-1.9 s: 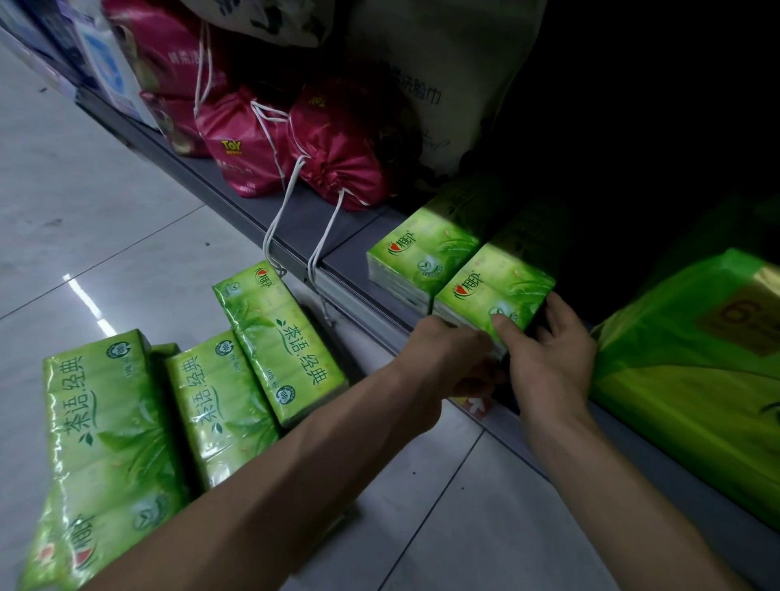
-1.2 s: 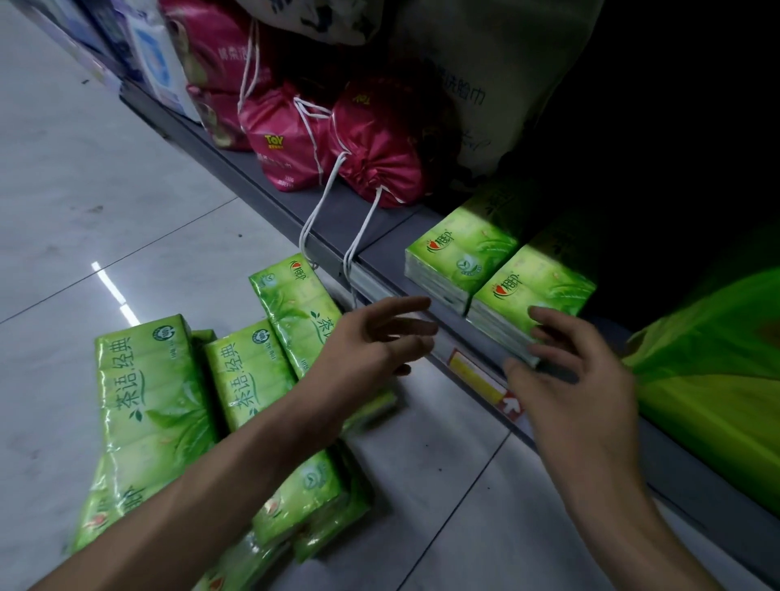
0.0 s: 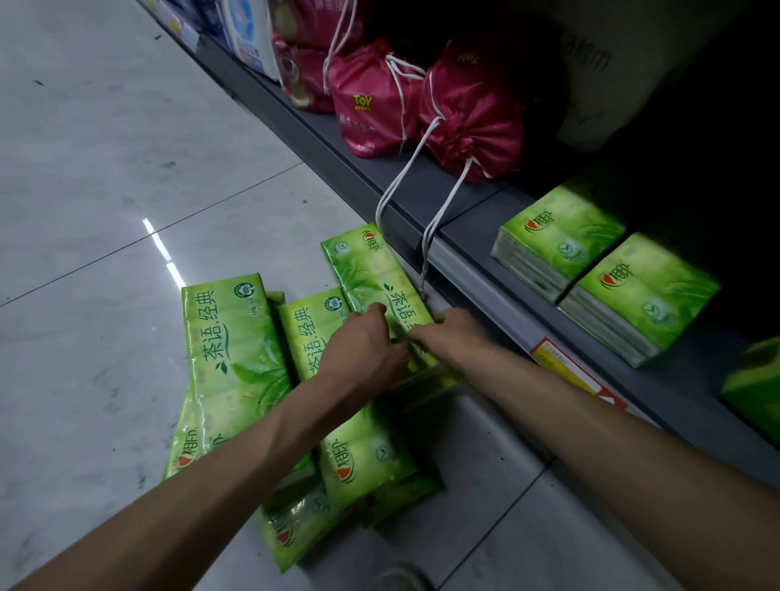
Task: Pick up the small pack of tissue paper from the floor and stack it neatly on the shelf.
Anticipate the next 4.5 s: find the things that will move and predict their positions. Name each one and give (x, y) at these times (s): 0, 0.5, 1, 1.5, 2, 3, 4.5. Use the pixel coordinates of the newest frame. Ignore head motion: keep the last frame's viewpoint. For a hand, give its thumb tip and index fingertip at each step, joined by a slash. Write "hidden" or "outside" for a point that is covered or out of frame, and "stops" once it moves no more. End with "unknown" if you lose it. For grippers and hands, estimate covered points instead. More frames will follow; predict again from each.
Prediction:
green tissue multipack: (383, 296) (381, 298) (382, 295) (395, 273) (401, 291) (471, 285) (584, 216)
left hand: (398, 342)/(382, 313) (390, 342)/(385, 325) (386, 331)/(383, 312) (333, 227)/(257, 183) (314, 245)/(324, 224) (313, 313)/(311, 235) (470, 276)/(465, 258)
right hand: (406, 333)/(416, 325) (387, 340)/(418, 334) (394, 329)/(424, 316) (454, 334)/(462, 299) (498, 359)/(492, 290) (622, 303)/(638, 244) (529, 325)/(651, 237)

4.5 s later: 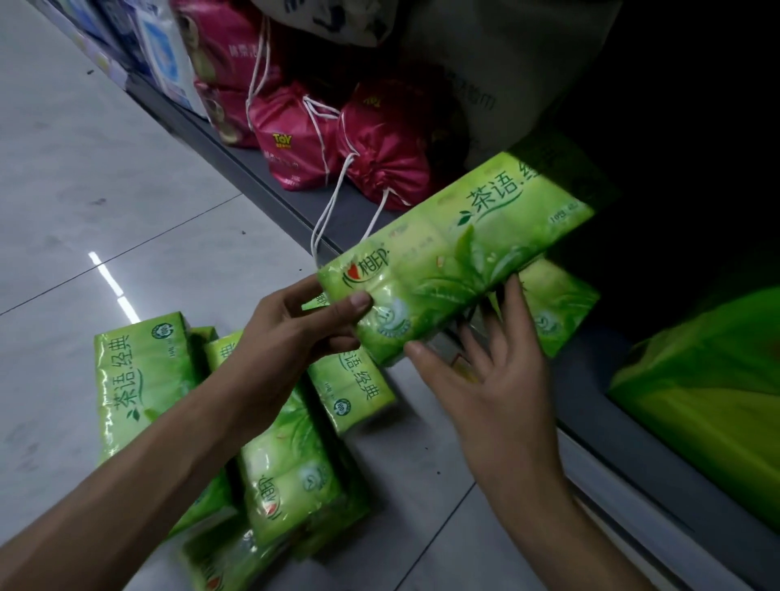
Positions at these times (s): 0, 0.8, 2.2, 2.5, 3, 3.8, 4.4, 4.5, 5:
green tissue multipack: (461, 246) (498, 206) (480, 227) (483, 226) (472, 228) stops
green tissue multipack: (278, 441) (278, 441) (278, 441) (278, 441) (278, 441) (272, 433) (287, 421) (290, 420) (329, 393)
left hand: (361, 307)/(366, 288) (460, 207)/(458, 221) (446, 231)/(438, 244) (442, 234)/(437, 250) (408, 285)/(397, 231) (297, 390)/(263, 319) (264, 320)/(270, 310) (256, 313)/(270, 309) (255, 281)/(281, 298)
right hand: (411, 349)/(512, 263) (518, 236)/(521, 213) (490, 259)/(522, 216) (490, 261)/(528, 217) (458, 291)/(476, 229) (260, 487)/(317, 452) (285, 497)/(329, 444) (289, 500)/(331, 443) (344, 473)/(352, 431)

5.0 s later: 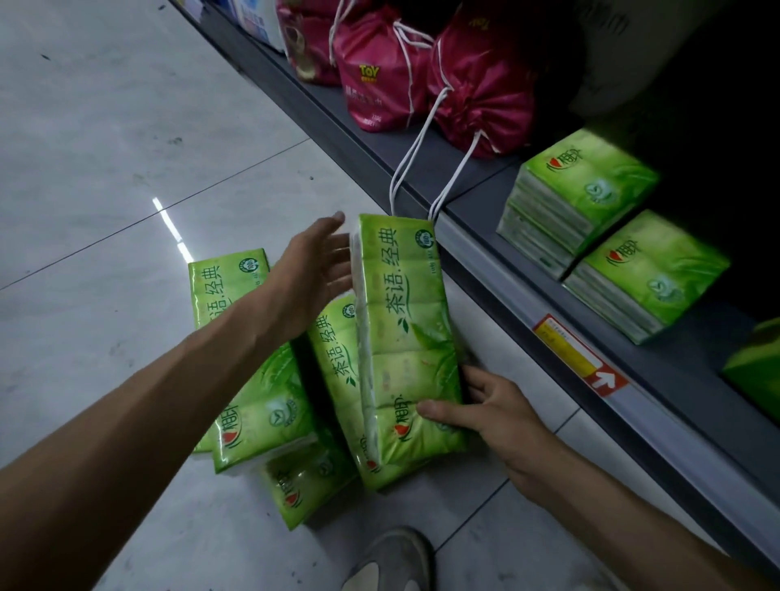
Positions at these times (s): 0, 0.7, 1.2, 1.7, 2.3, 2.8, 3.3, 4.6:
green tissue multipack: (406, 341) (411, 293) (438, 283) (445, 310) (442, 279) (534, 288) (697, 306) (736, 257)
left hand: (343, 220)/(366, 240) (395, 277)/(389, 264) (333, 218)/(358, 242) (358, 210)/(344, 200) (343, 238)/(338, 222) (404, 336)/(414, 309) (526, 351)/(549, 304) (631, 315)/(620, 278)
right hand: (422, 418)/(429, 380) (389, 391)/(460, 294) (478, 334)/(469, 335) (544, 341)/(485, 322) (527, 330)/(526, 287) (665, 284)/(645, 257) (745, 297)/outside (666, 338)/(759, 291)

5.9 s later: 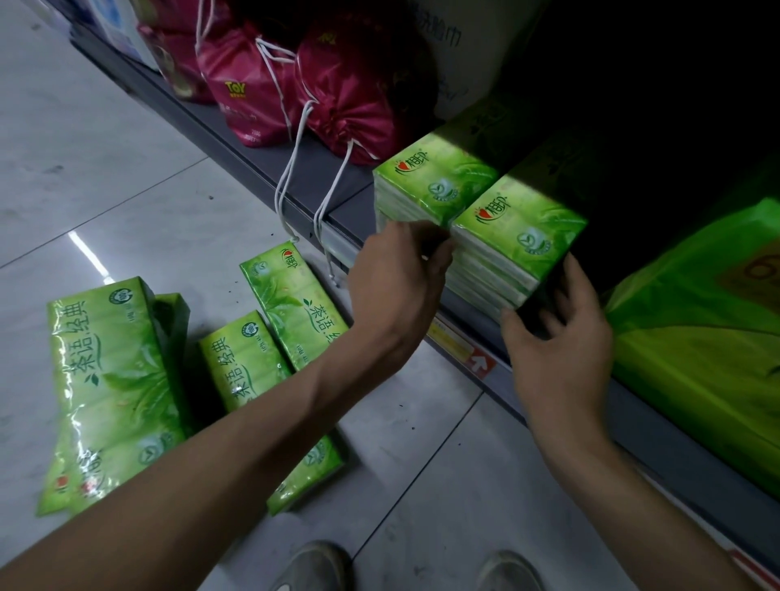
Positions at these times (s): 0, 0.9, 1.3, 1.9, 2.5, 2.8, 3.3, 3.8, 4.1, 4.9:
green tissue multipack: (116, 388) (116, 388) (102, 399) (109, 398) hidden hidden hidden hidden hidden hidden
left hand: (448, 238)/(450, 236) (275, 343)/(273, 300) (175, 359)/(107, 330) (191, 369)/(83, 321) outside unknown
right hand: (499, 310)/(565, 250) (340, 370)/(336, 317) (283, 361)/(267, 310) (240, 356)/(233, 298) outside/(33, 267) unknown

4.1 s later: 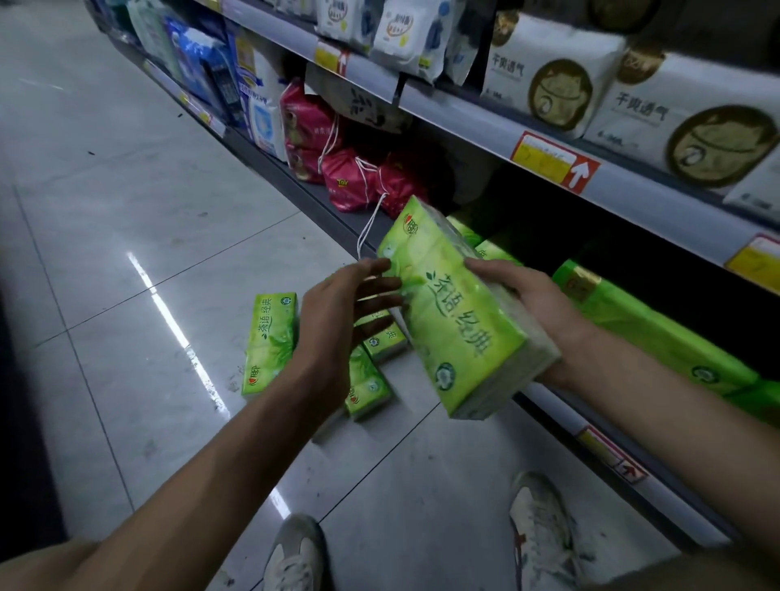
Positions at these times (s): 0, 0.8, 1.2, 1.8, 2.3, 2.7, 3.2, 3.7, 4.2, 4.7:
green tissue multipack: (461, 311) (437, 306) (443, 292) (491, 286) (416, 304) (400, 279) (433, 230) (449, 230) stops
left hand: (364, 266)/(391, 267) (417, 259)/(398, 264) (412, 326)/(407, 262) (444, 292)/(433, 235) (401, 344)/(396, 310) (377, 319)/(372, 276) (413, 228)/(423, 225) (426, 218)/(432, 225) (409, 284)/(411, 246) (418, 284)/(422, 246)
right hand: (465, 269)/(438, 287) (419, 343)/(462, 246) (455, 323)/(466, 260) (491, 304)/(500, 242) (430, 298)/(438, 269) (420, 267)/(428, 268) (406, 274)/(457, 235) (434, 264)/(469, 239) (421, 300)/(433, 260) (425, 287)/(438, 250)

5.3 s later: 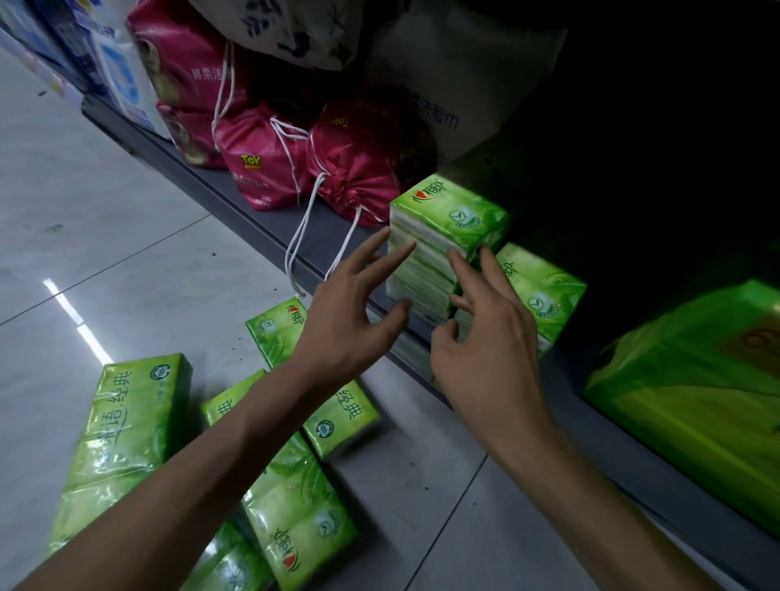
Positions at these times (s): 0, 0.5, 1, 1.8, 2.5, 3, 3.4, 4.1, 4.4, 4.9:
green tissue multipack: (122, 451) (122, 451) (122, 451) (122, 451) (122, 451) (122, 451) (111, 475) (144, 462) (211, 448) (257, 418)
left hand: (409, 301)/(412, 234) (397, 264)/(390, 211) (404, 252)/(392, 220) (403, 253)/(387, 228) (386, 294)/(382, 233) (244, 396)/(229, 350) (191, 469)/(107, 431) (204, 479)/(151, 442) (218, 453)/(186, 412) (247, 466)/(243, 438)
right hand: (447, 322)/(452, 242) (444, 312)/(463, 244) (431, 318)/(459, 253) (425, 314)/(465, 248) (443, 339)/(464, 270) (321, 404)/(318, 342) (228, 466)/(217, 405) (162, 455)/(214, 422) (234, 441)/(272, 397) (301, 416)/(301, 389)

